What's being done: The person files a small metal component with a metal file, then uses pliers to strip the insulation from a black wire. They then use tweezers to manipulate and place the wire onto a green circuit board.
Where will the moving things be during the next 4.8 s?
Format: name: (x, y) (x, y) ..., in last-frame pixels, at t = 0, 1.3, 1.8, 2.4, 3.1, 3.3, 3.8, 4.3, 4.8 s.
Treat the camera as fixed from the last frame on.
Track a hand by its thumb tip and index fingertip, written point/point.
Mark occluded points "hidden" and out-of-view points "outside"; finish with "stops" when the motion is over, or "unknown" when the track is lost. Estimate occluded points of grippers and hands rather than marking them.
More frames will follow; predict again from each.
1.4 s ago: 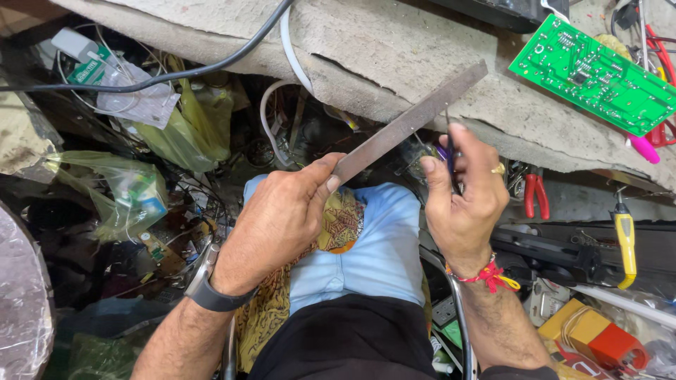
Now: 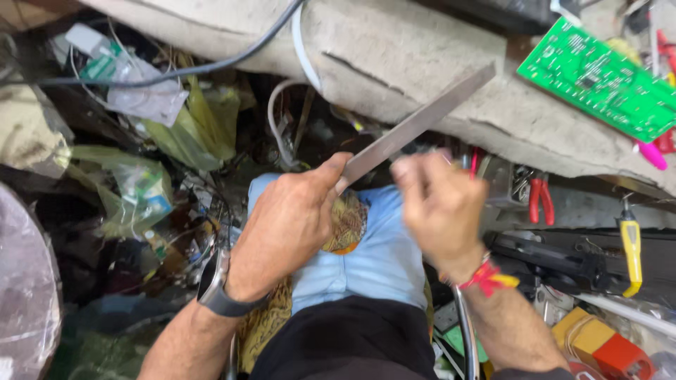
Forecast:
flat metal file: (414, 125) (412, 120) (415, 122) (419, 123) (404, 113) (395, 121) hidden hidden hidden
dark blue tweezers: (414, 158) (465, 160) (433, 160) (427, 141) (373, 175) (402, 183) (402, 237) (399, 229) (395, 230)
left hand: (339, 184)/(347, 155) (333, 185)/(341, 155) (342, 183)/(350, 154) (345, 187)/(352, 154) (330, 188)/(336, 164) (321, 197)/(327, 177) (247, 2)/(244, 2) unknown
right hand: (426, 135)/(432, 146) (438, 139)/(445, 142) (433, 167)/(428, 152) (406, 156)/(404, 157) (380, 180)/(380, 175) (410, 187)/(408, 181) (383, 239)/(389, 213) (400, 239)/(394, 218) (398, 244)/(394, 239)

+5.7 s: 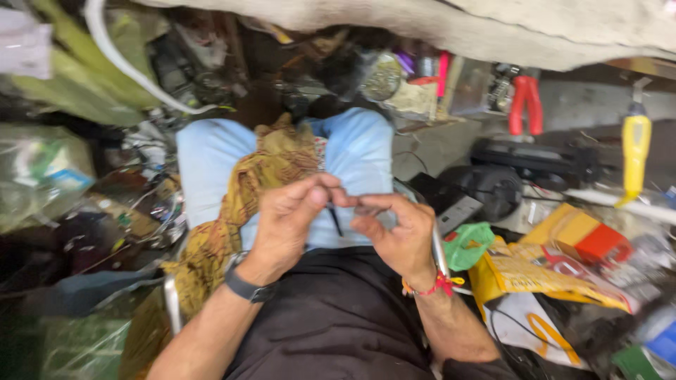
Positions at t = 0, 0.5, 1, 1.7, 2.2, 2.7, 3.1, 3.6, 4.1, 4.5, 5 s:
dark blue tweezers: (334, 216) hidden hidden hidden hidden hidden hidden hidden (359, 205) (341, 193) (330, 186)
red-handled pliers: (526, 99) (528, 94) (572, 130) (383, 210) (381, 211) (371, 201) (375, 216) (377, 221) (388, 192) (392, 187) (376, 193)
left hand: (320, 191)/(337, 185) (338, 199)/(342, 188) (347, 203)/(344, 180) (364, 212)/(355, 175) (364, 216)/(359, 182) (368, 221)/(370, 178) (364, 213)/(365, 181) (364, 224)/(370, 187) (353, 212)/(352, 178) (342, 199)/(346, 189) (323, 189)/(344, 194)
right hand: (366, 207)/(377, 189) (515, 106)/(547, 92) (558, 135)/(560, 126) (375, 208)/(383, 190) (370, 208)/(380, 196) (361, 211)/(367, 189) (356, 212)/(364, 203) (363, 225)/(369, 218) (366, 212)/(372, 193) (376, 202)/(382, 187) (360, 211)/(364, 199)

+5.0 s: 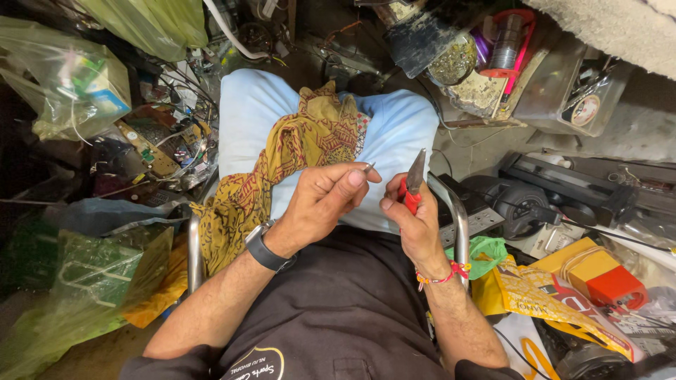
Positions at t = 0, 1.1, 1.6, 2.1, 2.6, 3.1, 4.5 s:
dark blue tweezers: (367, 171) (365, 188) (364, 188) hidden hidden hidden hidden
red-handled pliers: (413, 190) (383, 200) (379, 209) (375, 218) (383, 215) (388, 217) (377, 218)
left hand: (360, 173)/(378, 183) (368, 201)/(378, 180) (370, 207)/(390, 182) (367, 209)/(371, 175) (369, 206)/(380, 173) (377, 210)/(382, 176) (375, 212)/(377, 188)
right hand: (386, 204)/(393, 193) (367, 200)/(373, 181) (367, 208)/(371, 196) (364, 210)/(376, 197) (363, 207)/(370, 191) (361, 211)/(373, 195) (349, 211)/(354, 184)

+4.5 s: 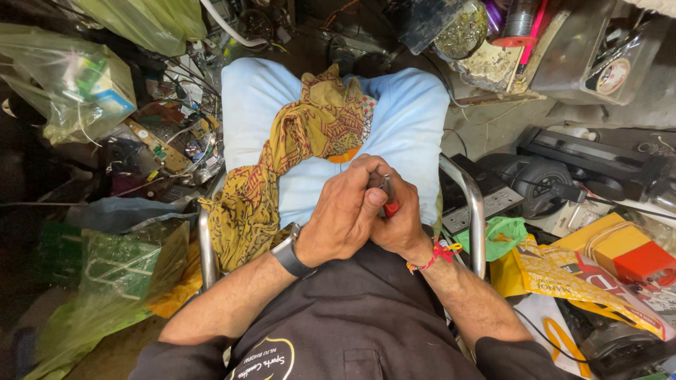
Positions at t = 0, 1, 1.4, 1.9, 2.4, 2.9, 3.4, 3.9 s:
dark blue tweezers: hidden hidden hidden hidden hidden (363, 183) (370, 168) (387, 185)
red-handled pliers: (387, 197) (435, 173) (409, 181) (663, 109) (627, 75) (642, 82) stops
left hand: (385, 193)/(386, 169) (380, 173)/(381, 165) (376, 172)/(372, 169) (373, 181)/(367, 180) (358, 164)/(365, 169) (345, 142)/(371, 158) (342, 148)/(380, 140) (350, 157)/(378, 147)
right hand: (360, 195)/(365, 167) (401, 183)/(411, 169) (386, 192)/(391, 185) (611, 119)/(669, 92) (612, 85)/(644, 62) (558, 142)/(628, 131) (367, 195)/(384, 169) (379, 196)/(394, 182)

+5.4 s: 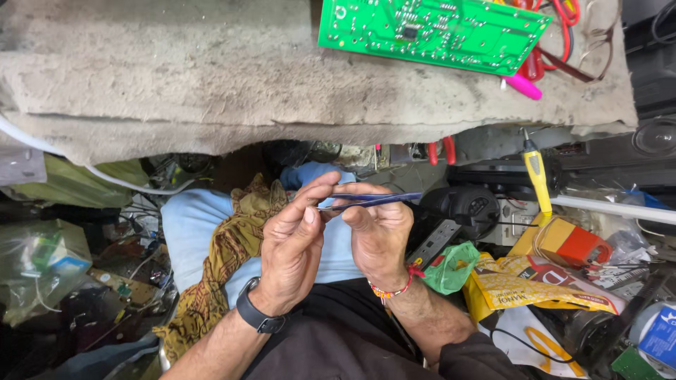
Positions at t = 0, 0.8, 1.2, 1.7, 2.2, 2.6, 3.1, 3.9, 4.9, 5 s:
dark blue tweezers: (372, 199) (504, 160) (580, 144) (591, 86) (570, 37) (603, 57) (588, 63) (581, 81) (559, 107) (572, 110)
green circuit board: (433, 30) (433, 30) (433, 30) (433, 30) (440, 1) (437, 10) (477, 11) (438, 8) (440, 15) (451, 2)
left hand: (311, 212)/(327, 188) (334, 190)/(341, 170) (279, 50)/(274, 36) (321, 33)/(314, 28) (310, 25)/(307, 21) (300, 9)/outside outside outside outside/(344, 1) outside
right hand: (349, 216)/(351, 187) (492, 172)/(500, 156) (600, 136)/(570, 135) (526, 87)/outside (514, 58)/outside (530, 82)/outside (563, 101)/(568, 41) (517, 115)/(577, 44) (493, 114)/(579, 69) (504, 104)/(602, 65)

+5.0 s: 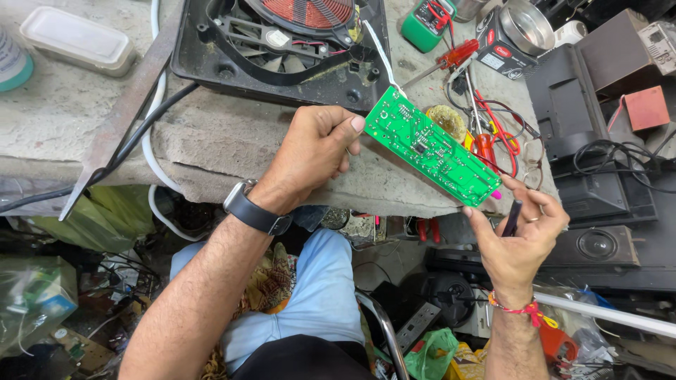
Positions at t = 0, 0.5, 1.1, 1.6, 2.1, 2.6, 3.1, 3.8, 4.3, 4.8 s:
dark blue tweezers: (511, 220) (507, 195) (432, 212) (449, 225) (487, 215) (475, 277) (338, 341) (394, 303) (386, 301) (378, 302)
green circuit board: (432, 148) (434, 124) (428, 119) (421, 134) (405, 159) (403, 165) stops
left hand: (362, 120)/(366, 135) (359, 102)/(366, 115) outside/(427, 37) (397, 57)/(383, 84) (332, 146)/(337, 157) (339, 149)/(343, 162) (341, 153)/(344, 165) stops
right hand: (467, 210)/(525, 194) (469, 186)/(526, 170) (396, 217)/(427, 196) (406, 224)/(448, 205) (444, 214)/(492, 186) (490, 268)/(459, 268) (333, 375)/(327, 366) (368, 340)/(368, 313) (358, 336)/(359, 299) (351, 334)/(352, 302)

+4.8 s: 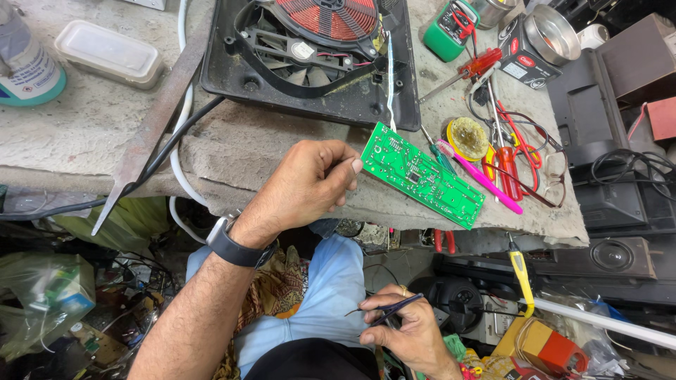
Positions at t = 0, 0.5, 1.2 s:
dark blue tweezers: (389, 309) (388, 304) (501, 255)
right hand: (361, 341)/(363, 308) (360, 334)/(363, 303) (448, 241)/(483, 224)

